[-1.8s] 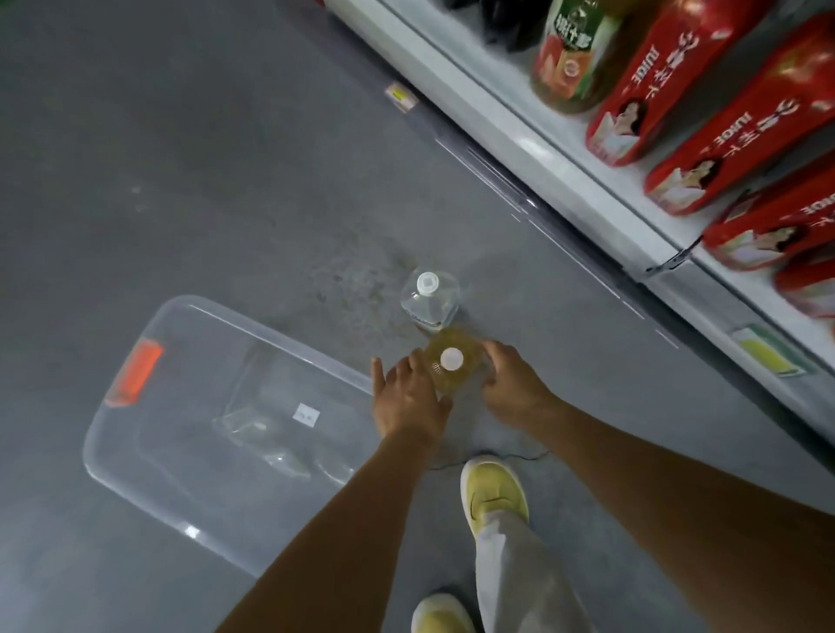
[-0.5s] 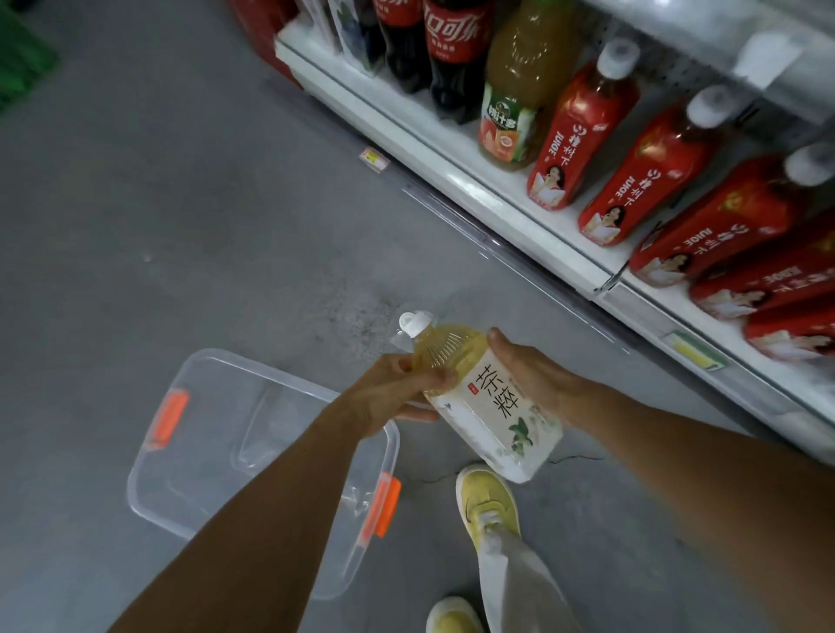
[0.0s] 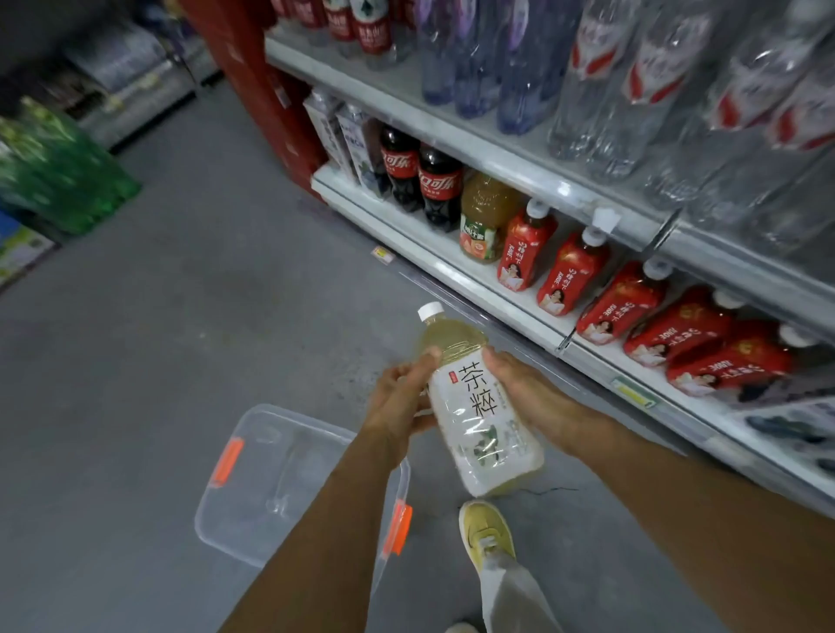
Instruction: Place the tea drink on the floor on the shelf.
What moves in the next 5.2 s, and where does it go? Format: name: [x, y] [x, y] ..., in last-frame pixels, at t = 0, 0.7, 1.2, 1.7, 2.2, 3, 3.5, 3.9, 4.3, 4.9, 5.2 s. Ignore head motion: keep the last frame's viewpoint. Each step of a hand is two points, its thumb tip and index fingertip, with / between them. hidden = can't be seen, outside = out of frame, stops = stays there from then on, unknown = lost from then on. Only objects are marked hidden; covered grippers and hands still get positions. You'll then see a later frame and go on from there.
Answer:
left hand: [448, 350]/[431, 369] [567, 232]/[487, 253] unknown
right hand: [484, 342]/[465, 364] [737, 196]/[621, 241] unknown

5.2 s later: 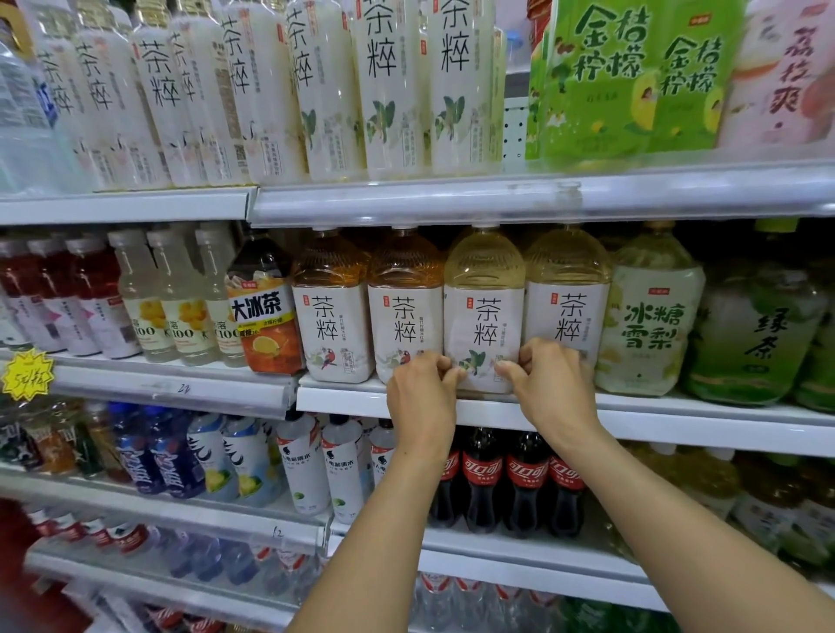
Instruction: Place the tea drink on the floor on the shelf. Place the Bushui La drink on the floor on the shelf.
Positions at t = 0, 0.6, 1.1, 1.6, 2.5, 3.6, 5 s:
left hand: [460, 363]/[451, 363] [458, 364]/[450, 362] [461, 377]/[450, 362] [409, 440]/[412, 431] outside outside outside
right hand: [497, 358]/[520, 367] [497, 354]/[526, 348] [490, 357]/[510, 365] [450, 432]/[461, 451] outside outside outside

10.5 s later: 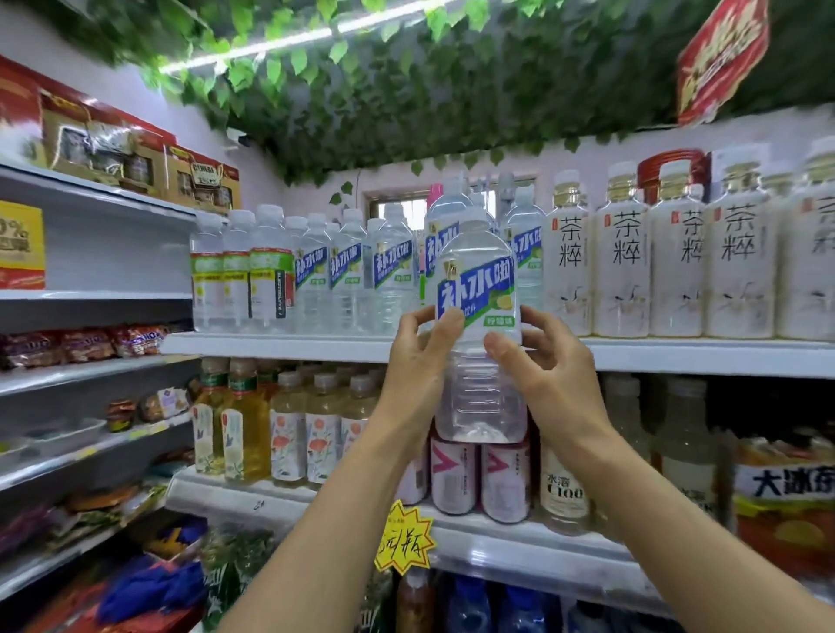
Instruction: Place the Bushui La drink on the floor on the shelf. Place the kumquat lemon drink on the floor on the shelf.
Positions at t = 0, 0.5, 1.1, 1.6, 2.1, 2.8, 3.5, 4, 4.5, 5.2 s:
clear Bushui La bottle with blue label: [479, 329] [505, 242] [509, 251] [510, 253] [513, 252] [511, 254] [509, 252] [509, 252] hidden hidden
right hand: [488, 333]/[507, 301] [514, 244]/[524, 217] [515, 260]/[518, 248] [515, 277]/[523, 275] [516, 290]/[544, 292] [517, 284]/[541, 283] [633, 334]/[628, 323] outside outside unknown

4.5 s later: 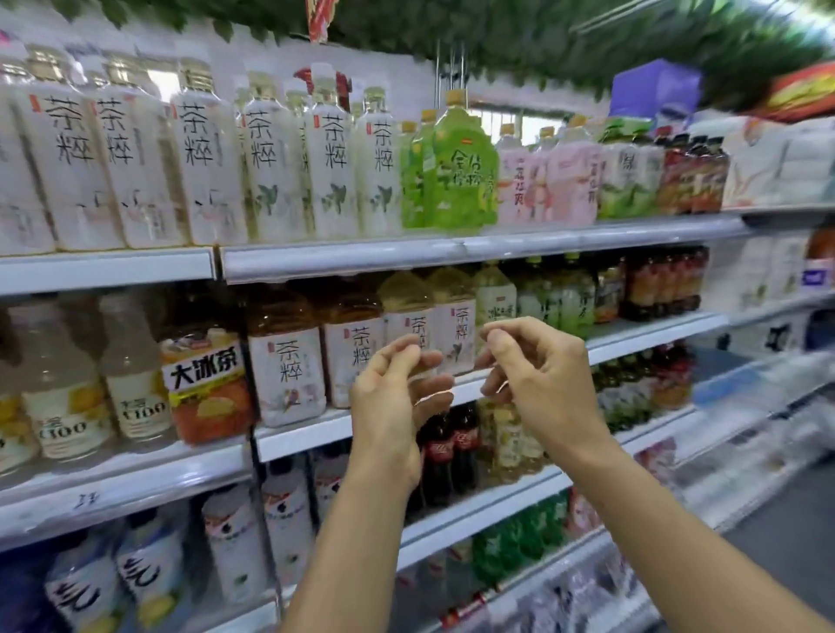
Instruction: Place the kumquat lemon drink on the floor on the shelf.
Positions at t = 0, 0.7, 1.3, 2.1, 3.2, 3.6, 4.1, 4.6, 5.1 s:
left hand: [413, 347]/[422, 337] [568, 367]/[575, 362] [688, 385]/[692, 382] [727, 451]/[729, 450] outside outside outside outside [701, 628]/[685, 619]
right hand: [493, 332]/[479, 336] [667, 363]/[653, 365] [759, 402]/[749, 400] [756, 459]/[753, 459] outside outside outside outside [710, 613]/[705, 627]

